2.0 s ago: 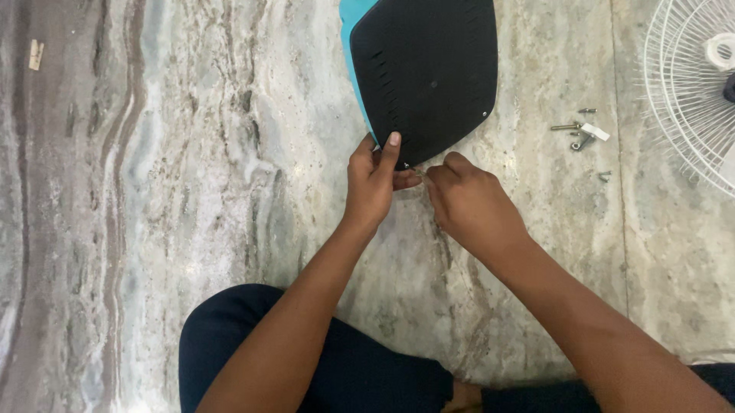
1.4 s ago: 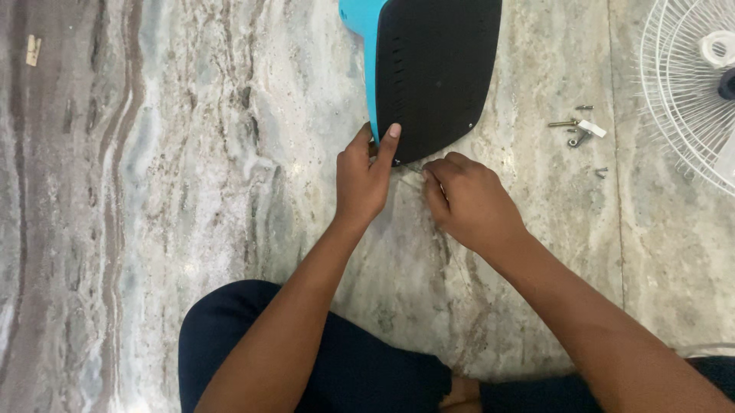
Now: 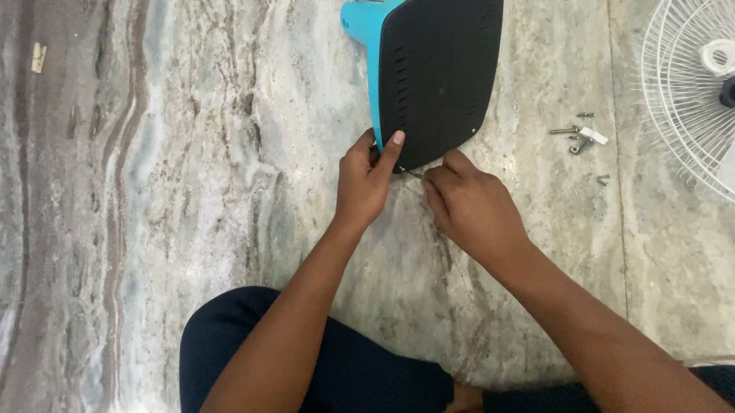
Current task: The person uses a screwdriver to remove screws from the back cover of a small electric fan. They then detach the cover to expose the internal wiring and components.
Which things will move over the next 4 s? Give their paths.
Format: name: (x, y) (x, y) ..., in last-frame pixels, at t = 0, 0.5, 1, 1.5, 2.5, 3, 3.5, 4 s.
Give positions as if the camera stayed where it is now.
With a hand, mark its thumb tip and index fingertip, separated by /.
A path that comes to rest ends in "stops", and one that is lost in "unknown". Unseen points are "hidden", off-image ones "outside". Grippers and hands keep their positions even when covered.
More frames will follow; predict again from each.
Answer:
fan body with black and turquoise base: (435, 78) (435, 79) (435, 77) (436, 78) (448, 73) (447, 74) (413, 68) (406, 68)
green screwdriver: (424, 179) (434, 183) (432, 182) (425, 180) (445, 173) (446, 171) (560, 128) (609, 138)
small silver screw: (402, 170) (403, 169) (402, 169) (403, 171) (426, 175) (428, 175) hidden hidden
left hand: (400, 132)/(398, 147) (401, 131)/(401, 147) (400, 131)/(400, 142) (403, 131)/(400, 148) (421, 143)/(413, 139) (423, 146)/(415, 140) (376, 121)/(379, 125) (374, 123)/(374, 120)
right hand: (426, 188)/(431, 182) (424, 187)/(436, 185) (430, 191)/(431, 177) (427, 185)/(436, 187) (426, 186)/(435, 170) (432, 184)/(435, 166) (545, 157)/(551, 150) (605, 166)/(615, 157)

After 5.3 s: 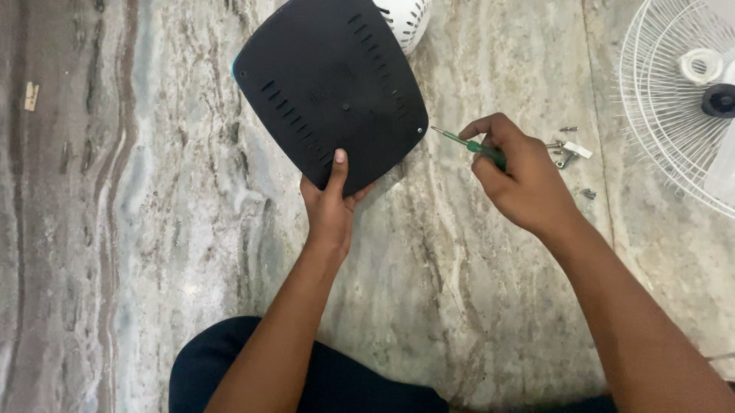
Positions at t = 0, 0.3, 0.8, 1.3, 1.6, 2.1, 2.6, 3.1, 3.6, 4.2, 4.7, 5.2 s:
fan body with black and turquoise base: (333, 94) (327, 89) (330, 86) (332, 91) (338, 95) (342, 96) (350, 97) (351, 97) (343, 93) (349, 98) (350, 97) (356, 97)
green screwdriver: (474, 147) (472, 143) (468, 141) (467, 143) (463, 149) (462, 148) (456, 148) (455, 145) (454, 148) (454, 150) (450, 150) (456, 155)
left hand: (340, 151)/(335, 143) (337, 147)/(340, 141) (341, 145)/(343, 140) (342, 147)/(345, 142) (346, 151)/(340, 144) (348, 151)/(338, 144) (352, 151)/(345, 144) (354, 153)/(346, 145) (347, 152)/(338, 145) (351, 155)/(341, 145) (353, 153)/(341, 146) (357, 152)/(339, 144)
right hand: (479, 160)/(468, 141) (476, 152)/(462, 138) (474, 136)/(457, 135) (471, 137)/(457, 135) (466, 143)/(475, 170) (465, 146)/(470, 153) (461, 151)/(461, 149) (466, 156)/(454, 142) (458, 156)/(456, 151) (460, 161)/(458, 149) (477, 166)/(453, 145) (456, 162)/(465, 159)

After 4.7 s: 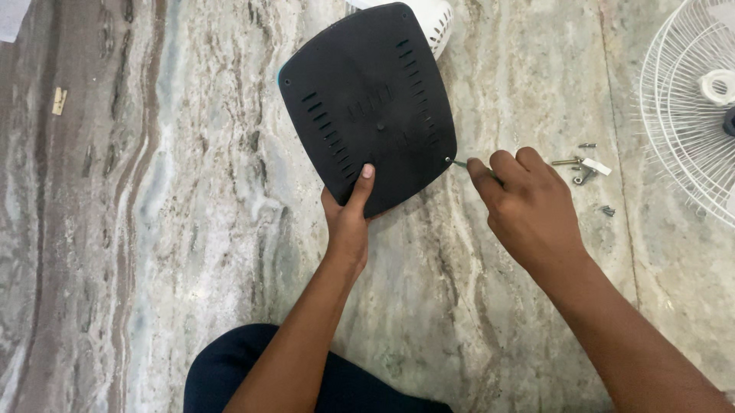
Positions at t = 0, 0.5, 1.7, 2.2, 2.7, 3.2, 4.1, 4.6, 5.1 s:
fan body with black and turquoise base: (369, 111) (374, 111) (393, 120) stops
green screwdriver: (469, 166) (474, 171) (474, 180) (481, 188) (483, 185) (487, 185) (486, 182) (485, 183) (475, 178)
left hand: (370, 166)/(357, 158) (374, 166)/(354, 156) (389, 173)/(376, 157) stops
right hand: (495, 183)/(472, 162) (474, 179)/(483, 176) (477, 186)/(478, 184) (468, 188)/(474, 189) (473, 187)/(475, 181) (478, 193)/(480, 183) (478, 183)/(484, 189) (473, 188)/(479, 180) (477, 187)/(475, 180)

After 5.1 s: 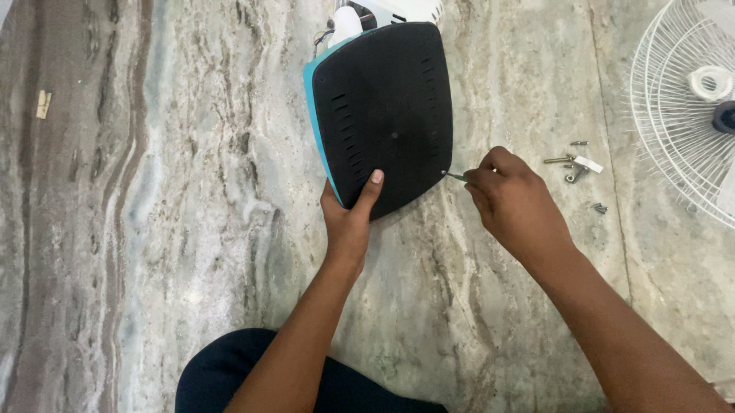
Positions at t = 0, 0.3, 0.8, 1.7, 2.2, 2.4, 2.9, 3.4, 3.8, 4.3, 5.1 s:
fan body with black and turquoise base: (381, 118) (381, 118) (381, 119) (384, 121) (384, 122) (385, 123) (385, 125) (406, 133) (419, 145) (462, 173) (508, 168)
green screwdriver: (466, 179) (468, 181) (473, 184) (468, 183) (474, 186) (465, 184) (473, 187) (507, 191) (538, 195) outside (684, 164)
left hand: (379, 175)/(362, 160) (379, 174)/(363, 160) (379, 174)/(363, 159) (383, 175)/(366, 161) (383, 175)/(367, 161) (383, 175)/(367, 161) (386, 177)/(367, 162) (402, 185)/(379, 164) (413, 189)/(392, 169) (449, 208)/(417, 184) (278, 411)/(260, 353)
right hand: (468, 188)/(466, 181) (469, 184)/(471, 189) (463, 193)/(470, 187) (470, 186)/(473, 193) (465, 189)/(474, 190) (468, 189)/(469, 189) (464, 195)/(466, 180) (472, 189)/(460, 183) (534, 203)/(529, 189) outside (690, 170)/(678, 159)

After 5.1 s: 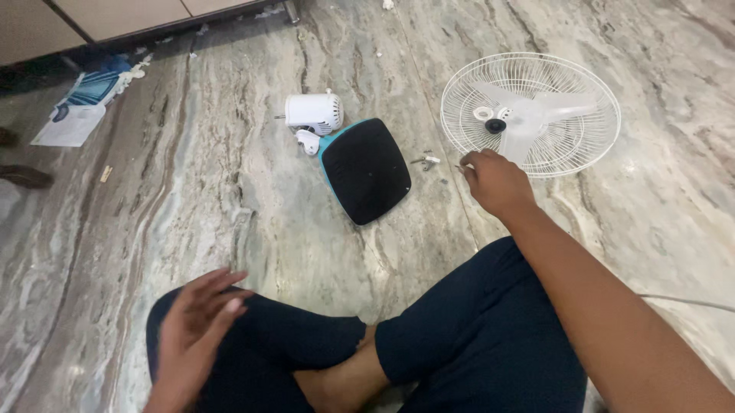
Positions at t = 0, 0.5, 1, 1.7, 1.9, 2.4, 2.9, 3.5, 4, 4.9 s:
fan body with black and turquoise base: (363, 170) (363, 170) (381, 167) (342, 146) (346, 152) (349, 152) (346, 154) (346, 155) (346, 156) (358, 162)
green screwdriver: (465, 166) (477, 155) (457, 182) (451, 168) (448, 175) (441, 168) (436, 173) (434, 174) (433, 175) (430, 185)
left hand: (232, 309)/(225, 275) (215, 214)/(212, 192) (376, 200)/(339, 184) (341, 174)/(337, 174) (342, 176)/(337, 176) (348, 178)/(343, 178) (344, 179)/(340, 180) (345, 180)/(339, 181) (345, 181)/(341, 183) (358, 187)/(355, 186)
right hand: (465, 168)/(465, 165) (468, 153)/(466, 149) (452, 183)/(451, 175) (441, 169)/(440, 165) (437, 173)/(436, 169) (437, 163)/(436, 166) (431, 172)/(431, 170) (428, 175)/(426, 172) (425, 176)/(424, 173) (426, 193)/(419, 182)

